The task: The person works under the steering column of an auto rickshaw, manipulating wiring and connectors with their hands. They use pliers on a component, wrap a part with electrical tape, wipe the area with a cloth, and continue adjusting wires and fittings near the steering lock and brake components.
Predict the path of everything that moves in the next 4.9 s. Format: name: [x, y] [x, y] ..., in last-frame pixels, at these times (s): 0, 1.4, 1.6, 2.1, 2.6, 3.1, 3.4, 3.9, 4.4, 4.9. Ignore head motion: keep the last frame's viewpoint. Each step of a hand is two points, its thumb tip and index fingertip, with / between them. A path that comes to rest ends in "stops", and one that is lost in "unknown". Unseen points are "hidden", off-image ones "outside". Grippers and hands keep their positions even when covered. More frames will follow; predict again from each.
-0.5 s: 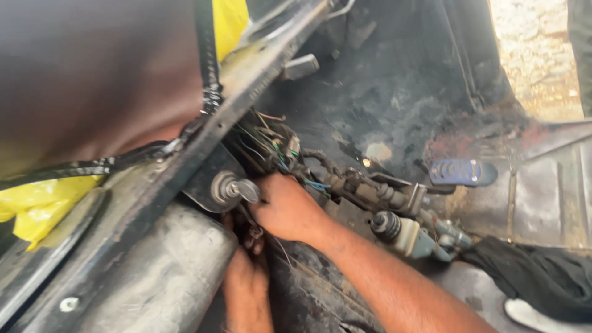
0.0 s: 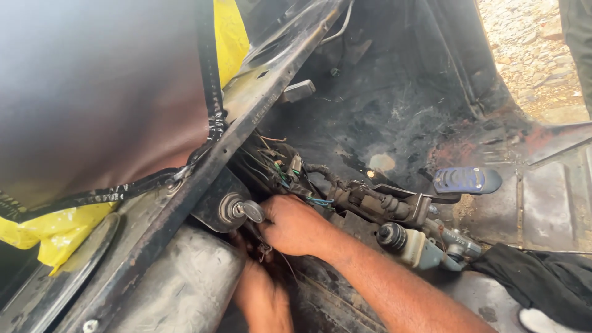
left hand: [233, 232]/[242, 240] [247, 232]/[258, 230] [238, 230]/[254, 230] [231, 227]/[244, 224] [233, 233]/[244, 231] [229, 232]/[238, 233] [231, 233]/[241, 234] [239, 231]/[246, 225] [245, 235]/[253, 229] [230, 219]/[244, 207]
right hand: [265, 226]/[263, 227] [242, 213]/[248, 233] [251, 209]/[241, 221] [253, 219]/[251, 239] [254, 216]/[248, 234] [251, 221]/[249, 230] [248, 221]/[247, 227] [248, 222]/[243, 226] [249, 226]/[245, 235] [256, 223]/[252, 236]

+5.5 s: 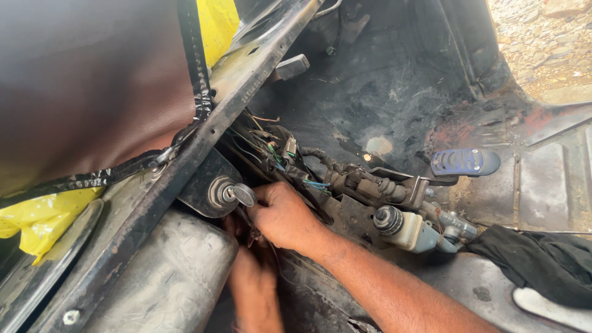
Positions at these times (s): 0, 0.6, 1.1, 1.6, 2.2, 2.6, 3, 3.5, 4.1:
dark cable end with thin wire: [254, 234] [249, 238] [247, 240] [249, 239] [252, 239] [250, 239] [245, 238] [245, 241] [254, 239]
left hand: [227, 220]/[238, 207] [227, 215]/[235, 201] [233, 219]/[242, 204] [229, 218]/[238, 200] [228, 209]/[244, 192] [227, 218]/[241, 201] stops
right hand: [251, 206]/[244, 217] [245, 210]/[238, 208] [240, 217]/[237, 216] [250, 213]/[240, 213] [253, 211]/[252, 216] [243, 214]/[240, 220] [246, 214]/[241, 213] [245, 215]/[246, 214] [254, 208]/[241, 203]

